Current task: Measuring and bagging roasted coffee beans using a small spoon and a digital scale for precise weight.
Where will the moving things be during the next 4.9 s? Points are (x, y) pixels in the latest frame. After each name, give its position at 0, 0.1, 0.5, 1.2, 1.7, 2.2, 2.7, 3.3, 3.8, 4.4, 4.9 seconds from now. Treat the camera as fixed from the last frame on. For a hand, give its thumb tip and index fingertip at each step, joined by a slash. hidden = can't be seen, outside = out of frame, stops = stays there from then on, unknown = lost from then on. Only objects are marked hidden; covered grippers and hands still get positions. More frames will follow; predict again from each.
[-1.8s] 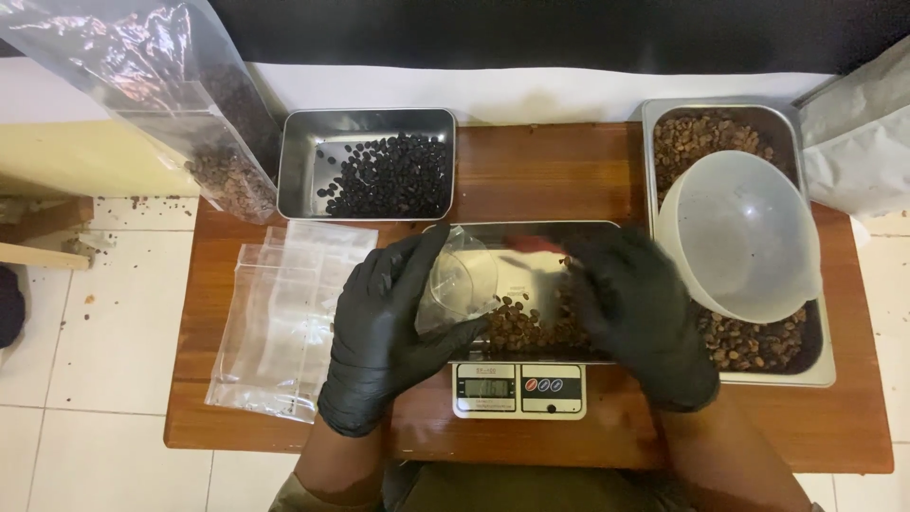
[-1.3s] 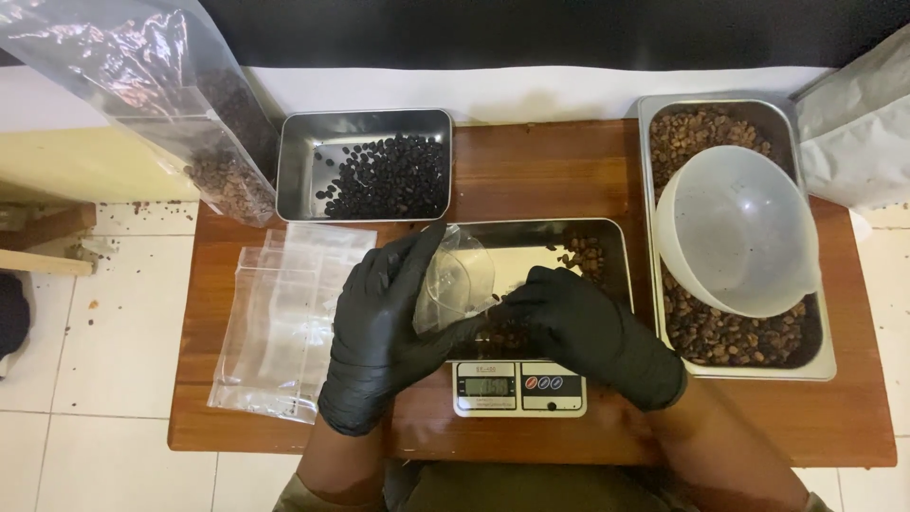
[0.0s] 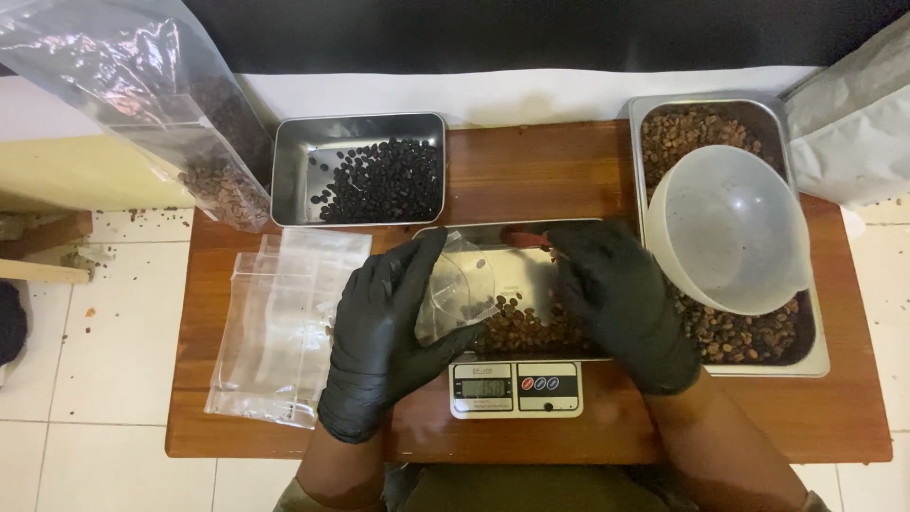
small red spoon: (535, 242) (529, 252) (536, 310) (537, 262) (536, 245) (541, 267) (545, 290) (529, 265) (536, 319) (536, 247) (552, 311)
right hand: (551, 260)/(556, 233) (520, 267)/(502, 253) (548, 301)/(542, 296) (594, 260)/(569, 251) (579, 259)/(542, 232) (525, 318)/(509, 305) (594, 270)/(568, 267) (573, 276)/(539, 252) (563, 311)/(556, 305) (595, 268)/(573, 253) (573, 315)/(559, 292)

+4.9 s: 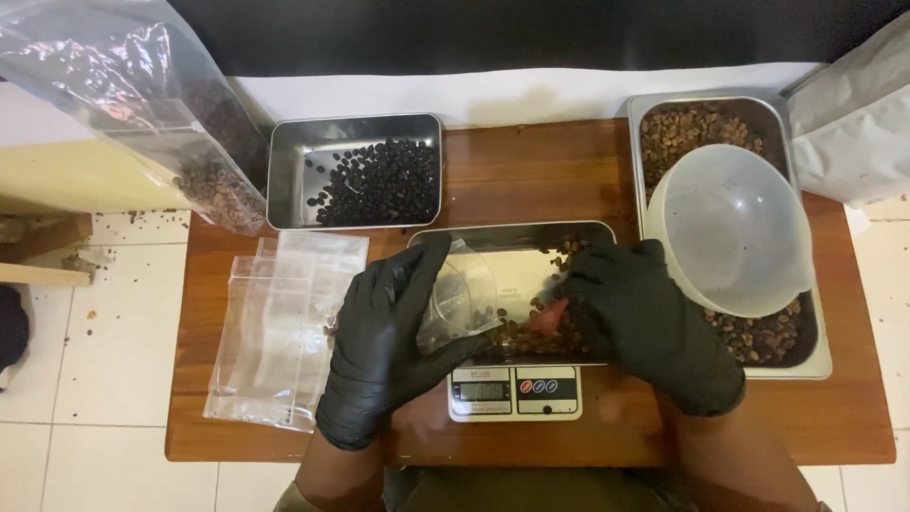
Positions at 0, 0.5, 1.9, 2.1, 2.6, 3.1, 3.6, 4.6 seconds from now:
small red spoon: (550, 314) (539, 282) (551, 268) (516, 282) (523, 301) (530, 317) (528, 263) (559, 251)
small clear zip pouch: (458, 299) (458, 297) (459, 301) (459, 302) (457, 297) (457, 298) (455, 298) (340, 257)
left hand: (484, 334)/(442, 242) (485, 333)/(443, 241) (488, 339)/(443, 244) (491, 342)/(447, 243) (483, 333)/(441, 242) (481, 335)/(443, 244) (484, 335)/(444, 242) (373, 276)/(261, 199)
right hand: (571, 318)/(557, 295) (589, 282)/(573, 278) (601, 270)/(588, 253) (576, 289)/(558, 273) (543, 315)/(503, 304) (567, 303)/(541, 300) (594, 280)/(569, 260) (597, 273)/(593, 236)

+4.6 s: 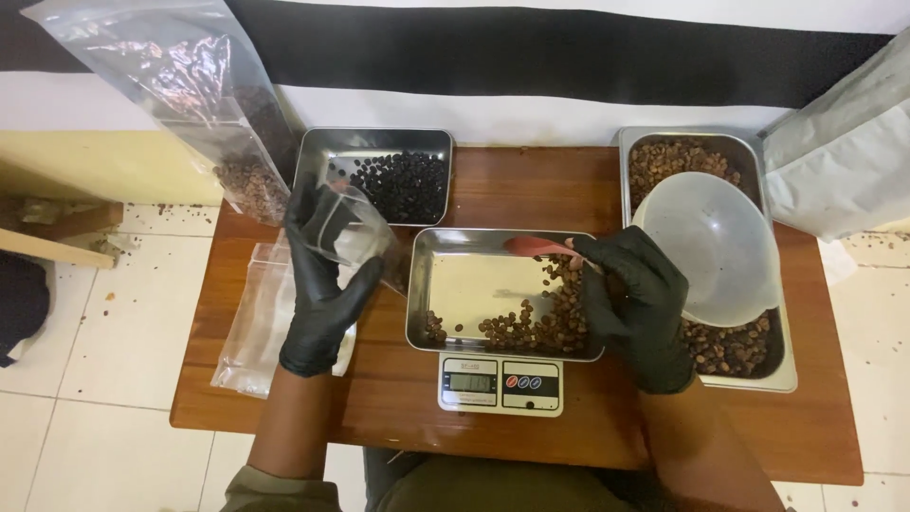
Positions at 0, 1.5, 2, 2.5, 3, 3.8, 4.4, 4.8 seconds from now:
small red spoon: (546, 247) (542, 247) (542, 250) (544, 251) (531, 259) (494, 327) (544, 267) (549, 297)
shallow steel tray of brown beans: (505, 293) (505, 293) (505, 293) (503, 293) (482, 297) (474, 293) (467, 302) (465, 315)
left hand: (382, 255)/(296, 178) (355, 263)/(291, 199) (293, 360)/(235, 288) (437, 317)/(421, 300) (405, 306)/(398, 271) (390, 302)/(391, 265) (385, 319)/(378, 279) (385, 336)/(374, 292)
right hand: (578, 269)/(575, 235) (584, 257)/(583, 223) (593, 262)/(568, 242) (559, 271)/(572, 233) (559, 270)/(550, 246) (537, 320)/(518, 317) (583, 276)/(567, 260) (571, 288)/(566, 276)

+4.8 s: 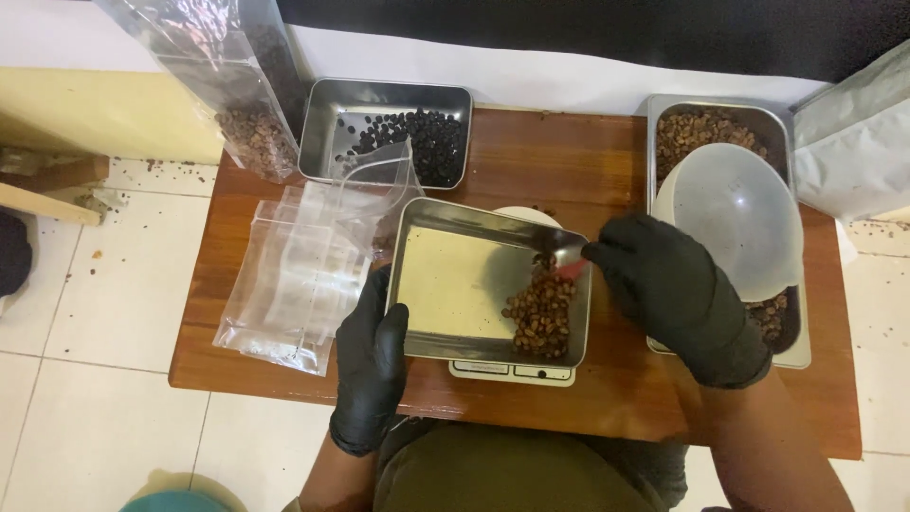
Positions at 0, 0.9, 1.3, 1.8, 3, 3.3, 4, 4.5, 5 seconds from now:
small red spoon: (572, 267) (550, 301) (559, 265) (537, 216) (524, 193) (554, 251) (534, 291) (514, 191) (506, 201)
small clear zip pouch: (380, 193) (380, 193) (380, 193) (380, 193) (377, 190) (373, 199) (373, 205) (375, 218) (366, 203)
left hand: (408, 299)/(393, 255) (422, 326)/(395, 288) (399, 307)/(390, 279) (342, 279)/(295, 139) (382, 248)/(380, 112) (381, 260)/(376, 137) (394, 286)/(387, 149) (394, 284)/(369, 156) (396, 255)/(348, 138)
right hand: (595, 259)/(591, 246) (558, 285)/(553, 284) (567, 241)/(564, 233) (558, 179)/(561, 193) (566, 175)/(544, 168) (566, 242)/(548, 228) (547, 273)/(547, 260) (565, 163)/(553, 165) (567, 190)/(559, 187)

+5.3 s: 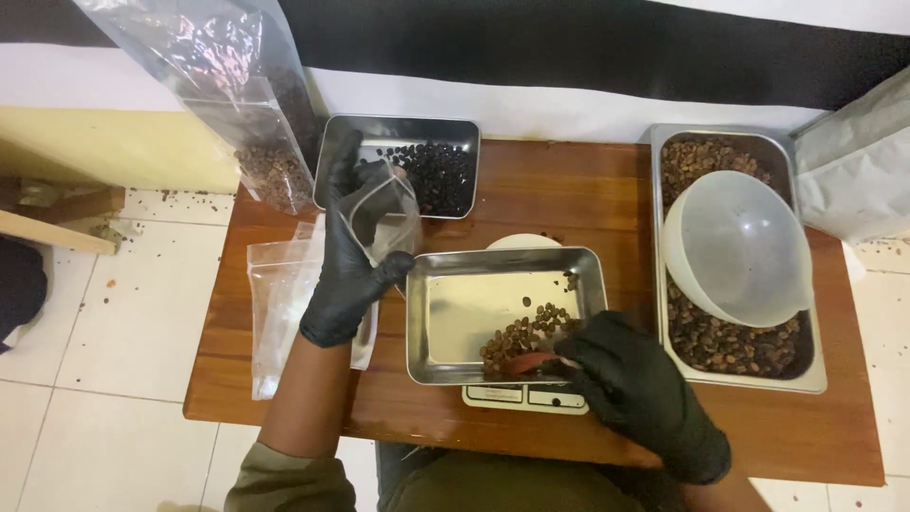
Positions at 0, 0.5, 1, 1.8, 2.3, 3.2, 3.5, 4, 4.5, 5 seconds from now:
small red spoon: (536, 361) (549, 330) (560, 338) (602, 310) (545, 302) (551, 313) (550, 319) (520, 329) (541, 319) (559, 295)
small clear zip pouch: (384, 218) (406, 222) (387, 257) (407, 321) (459, 380) (497, 379) (498, 374) (495, 372) stops
shallow steel tray of brown beans: (506, 314) (540, 298) stops
left hand: (408, 256)/(353, 136) (440, 282)/(378, 138) (444, 300)/(366, 183) (471, 395)/(397, 261) (506, 434)/(439, 321) (536, 435)/(478, 339) (535, 424)/(470, 332) (532, 420)/(462, 336) stops
right hand: (556, 368)/(559, 350) (588, 354)/(584, 336) (599, 348)/(592, 343) (644, 323)/(640, 316) (586, 307)/(570, 295) (599, 308)/(584, 301) (609, 313)/(589, 319) (554, 331)/(541, 321) (575, 310)/(567, 312) (618, 308)/(597, 290)

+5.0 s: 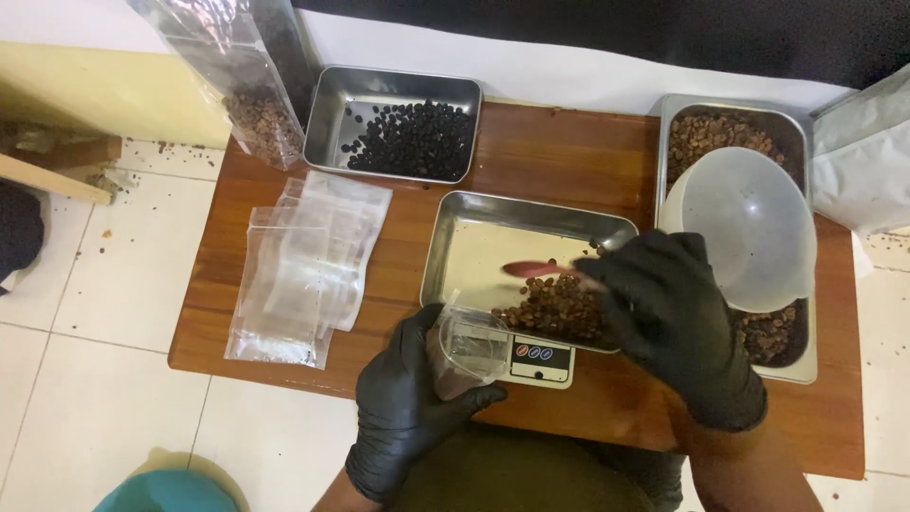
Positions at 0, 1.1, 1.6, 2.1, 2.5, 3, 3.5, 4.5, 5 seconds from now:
small red spoon: (540, 269) (546, 311) (509, 323) (570, 309) (547, 300) (548, 265) (519, 309) (529, 308) (539, 292)
right hand: (601, 286)/(580, 266) (578, 307)/(566, 306) (564, 323)/(543, 316) (614, 317)/(597, 301) (579, 305)/(578, 308) (584, 275)/(573, 268) (550, 303)/(541, 303) (559, 309)/(554, 304) (573, 301)/(568, 296)

